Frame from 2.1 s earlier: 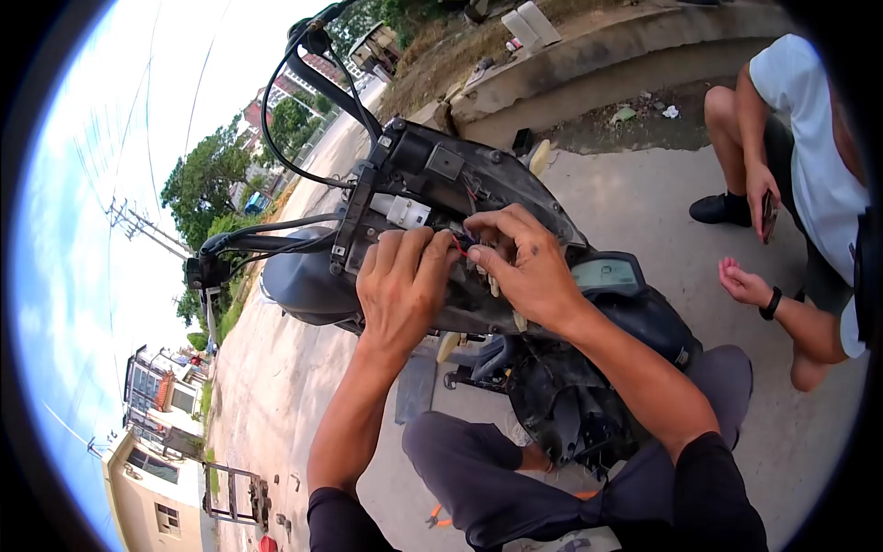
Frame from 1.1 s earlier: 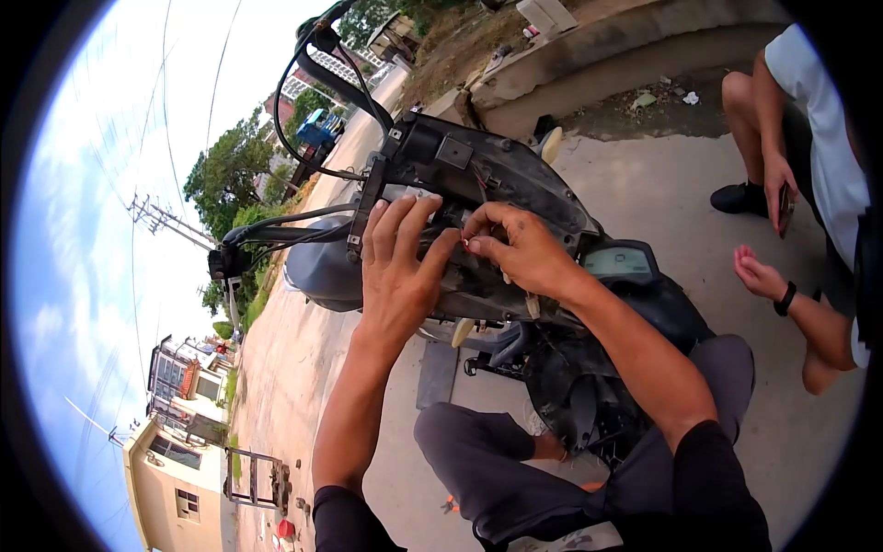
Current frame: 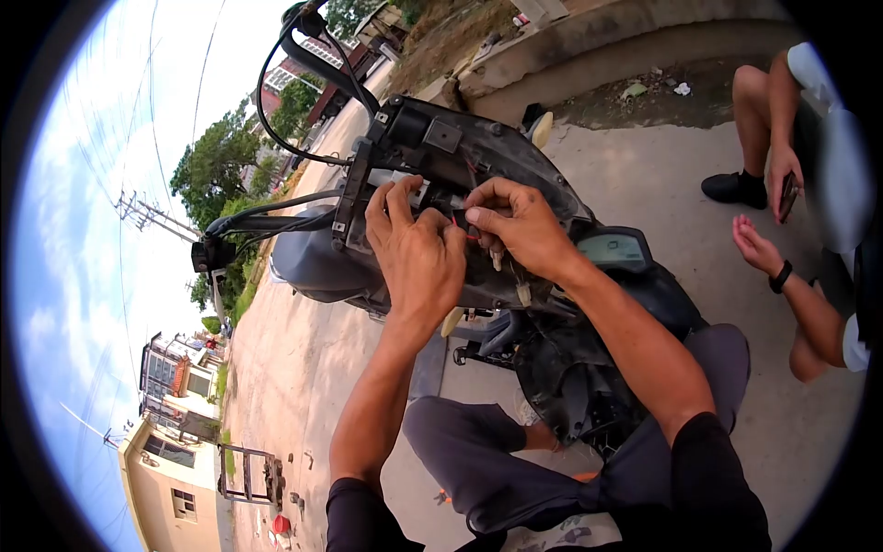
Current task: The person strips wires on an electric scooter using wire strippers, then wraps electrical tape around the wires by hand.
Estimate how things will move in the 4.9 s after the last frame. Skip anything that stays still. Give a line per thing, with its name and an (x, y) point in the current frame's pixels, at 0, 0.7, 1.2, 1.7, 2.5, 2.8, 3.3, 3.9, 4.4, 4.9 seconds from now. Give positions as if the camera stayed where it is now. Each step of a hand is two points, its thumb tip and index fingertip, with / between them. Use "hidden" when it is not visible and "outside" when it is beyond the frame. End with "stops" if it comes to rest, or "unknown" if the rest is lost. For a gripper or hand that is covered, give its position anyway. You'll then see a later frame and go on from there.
orange-handled wire strippers: (443, 498) (443, 498) (443, 498) (443, 498) (437, 493) (466, 489) (364, 415) (499, 306) (470, 280) (455, 286)
left hand: (447, 228)/(440, 231) (354, 253)/(336, 238) unknown
right hand: (470, 216)/(469, 213) (484, 205)/(488, 205) unknown

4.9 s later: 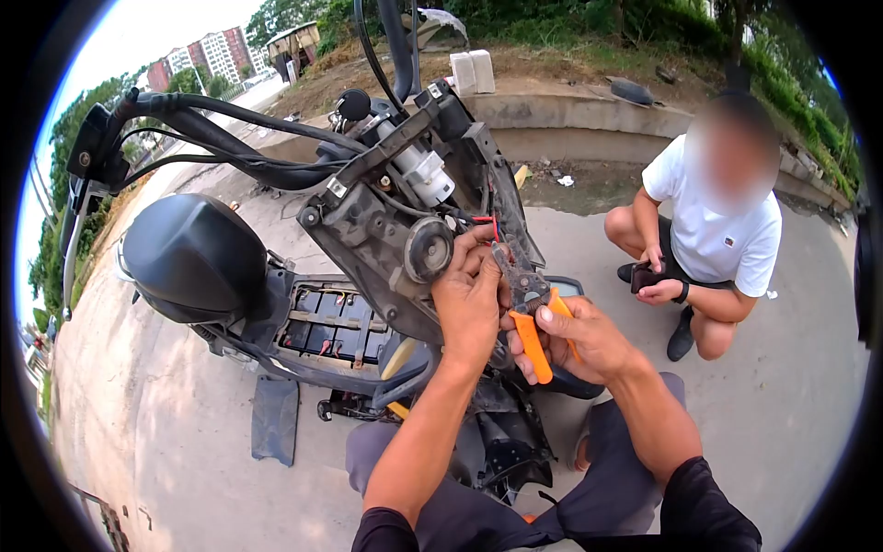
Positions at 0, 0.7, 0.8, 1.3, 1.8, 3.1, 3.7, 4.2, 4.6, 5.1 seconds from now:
orange-handled wire strippers: (528, 294) (507, 298) (508, 296) (509, 295) (535, 251) (500, 193) (512, 178) (514, 280) (480, 298) (479, 294)
red and blue scooter wires: (487, 225) (479, 236) (478, 233) (477, 235) (481, 237) (475, 252) (479, 255) (469, 260) stops
left hand: (495, 246)/(493, 241) (490, 253)/(494, 252) (490, 252)/(495, 252) (491, 255)/(494, 251) (490, 254)/(494, 258) (492, 248)/(490, 264) (492, 249)/(488, 238) stops
right hand: (542, 304)/(506, 321) (532, 298)/(510, 321) (532, 295)/(511, 319) (536, 300)/(524, 322) (569, 266)/(575, 254) (495, 230)/(502, 210) (502, 222)/(507, 207) (565, 288)/(528, 313) (530, 302)/(503, 334) (527, 299)/(509, 333)

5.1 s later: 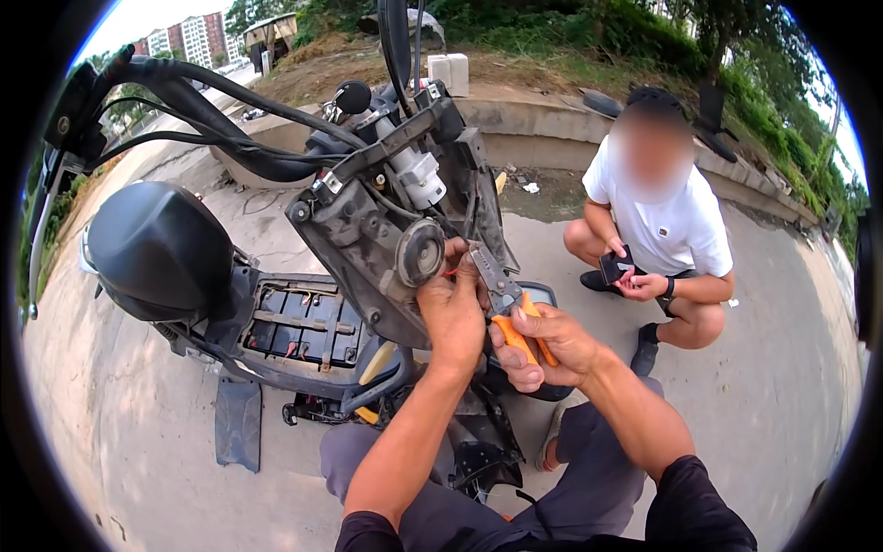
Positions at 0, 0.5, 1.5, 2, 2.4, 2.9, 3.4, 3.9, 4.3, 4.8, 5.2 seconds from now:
orange-handled wire strippers: (506, 301) (521, 292) (548, 247) (524, 237) (525, 237) (532, 251) (529, 252) (528, 254) (530, 254) (516, 270) (519, 283)
red and blue scooter wires: (453, 268) (453, 268) (458, 266) (460, 265) (458, 255) (463, 254) (460, 257) (461, 258) (467, 253) stops
left hand: (468, 250)/(473, 246) (469, 252)/(473, 249) (477, 255)/(477, 260) (486, 252)/(477, 261) (481, 252)/(476, 261) (476, 257)/(473, 260) (471, 259)/(468, 260) (472, 258)/(468, 261) (479, 258)/(466, 250) (477, 276)/(458, 245) (480, 260)/(465, 265)
right hand: (515, 304)/(497, 337) (522, 309)/(521, 335) (563, 254)/(568, 234) (536, 255)/(547, 245) (533, 252)/(547, 241) (533, 268)/(532, 244) (541, 256)/(532, 240) (544, 257)/(537, 243) (542, 261)/(537, 247) (524, 277)/(524, 264) (515, 298)/(516, 302)

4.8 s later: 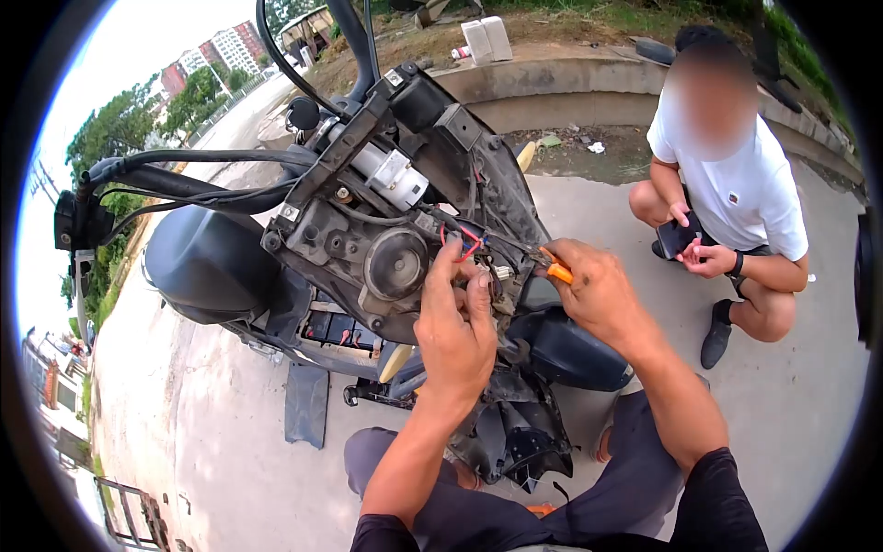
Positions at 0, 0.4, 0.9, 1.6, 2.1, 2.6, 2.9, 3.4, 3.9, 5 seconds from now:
orange-handled wire strippers: (539, 261) (542, 277) (518, 293) (505, 293) (508, 295) (504, 295) (503, 297) (499, 297) (543, 284) (495, 214)
red and blue scooter wires: (468, 243) (467, 249) (451, 253) (444, 256) (443, 255) (441, 259) (441, 259) (443, 255) stops
left hand: (479, 278)/(453, 244) (479, 260)/(467, 264) (456, 273)/(453, 275) (450, 278)/(449, 280) (448, 280)/(447, 276) (449, 281)/(447, 280) (446, 283)/(444, 278) (452, 278)/(443, 259) (446, 277)/(443, 270) (444, 271)/(442, 267)
right hand: (549, 270)/(549, 253) (534, 296)/(541, 298) (519, 314)/(529, 307) (509, 314)/(514, 297) (513, 313)/(526, 306) (509, 312)/(520, 305) (518, 312)/(519, 300) (524, 314)/(518, 297) (531, 296)/(534, 272) (482, 239)/(491, 217)

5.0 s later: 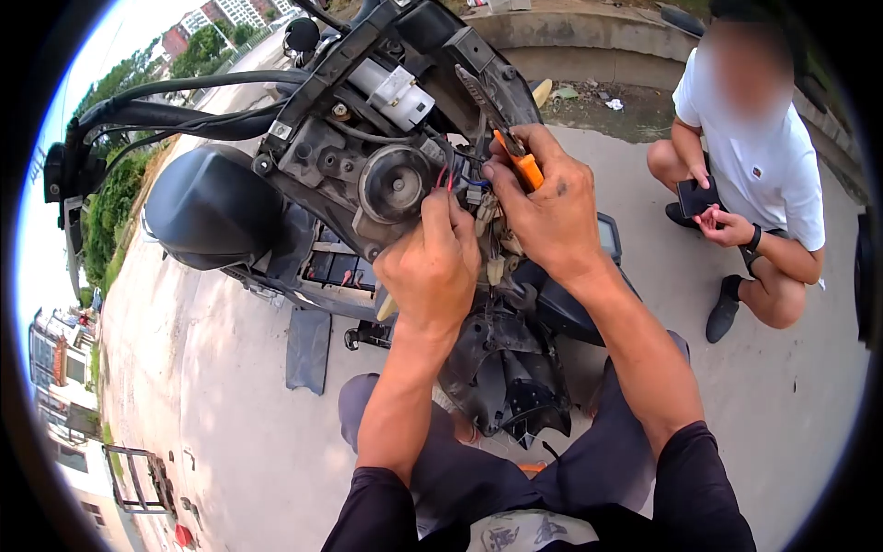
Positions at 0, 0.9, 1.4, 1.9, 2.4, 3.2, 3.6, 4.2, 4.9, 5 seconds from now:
orange-handled wire strippers: (508, 141) (506, 328) (485, 387) (410, 405) hidden hidden hidden hidden hidden hidden
red and blue scooter wires: (448, 178) (465, 183) (465, 183) (465, 183) (465, 183) (465, 183) (465, 183) (458, 174) stops
left hand: (450, 198)/(448, 193) (486, 351)/(511, 313) (457, 409)/(495, 366) (412, 392)/(407, 391) (415, 386)/(413, 386) (507, 389)/(511, 376) (470, 281)/(459, 261) (459, 194)/(454, 205) (470, 202)/(459, 178) (463, 202)/(459, 174)
right hand: (493, 166)/(504, 143) (480, 377)/(492, 368) (478, 438)/(489, 427) (488, 457)/(486, 431) (488, 445)/(482, 427) (477, 384)/(468, 372) (512, 192)/(501, 197) (485, 176)/(486, 184) (492, 162)/(493, 167) (488, 165)/(491, 169)

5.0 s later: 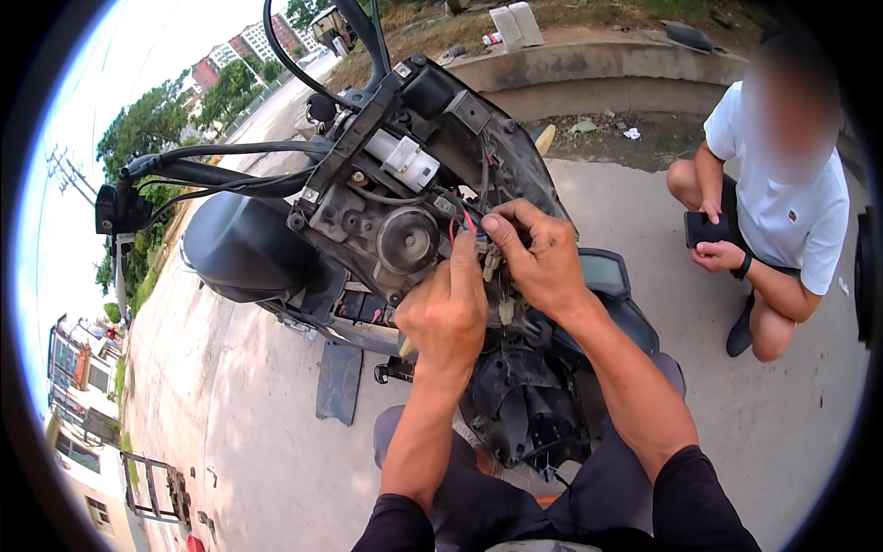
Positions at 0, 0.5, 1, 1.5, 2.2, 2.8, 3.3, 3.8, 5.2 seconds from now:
left hand: (469, 252)/(462, 228) (459, 243)/(457, 231) (459, 243)/(452, 231) (456, 242)/(449, 235) (462, 238)/(454, 229) (457, 245)/(450, 234) (461, 240)/(459, 231) (464, 237)/(455, 237) (486, 259)/(471, 259)
right hand: (487, 219)/(493, 221) (491, 220)/(497, 220) (485, 229)/(490, 224) (486, 232)/(492, 227) (491, 223)/(492, 223) (500, 216)/(502, 215) (496, 226)/(500, 227) (492, 213)/(500, 217) (549, 223)/(558, 219)

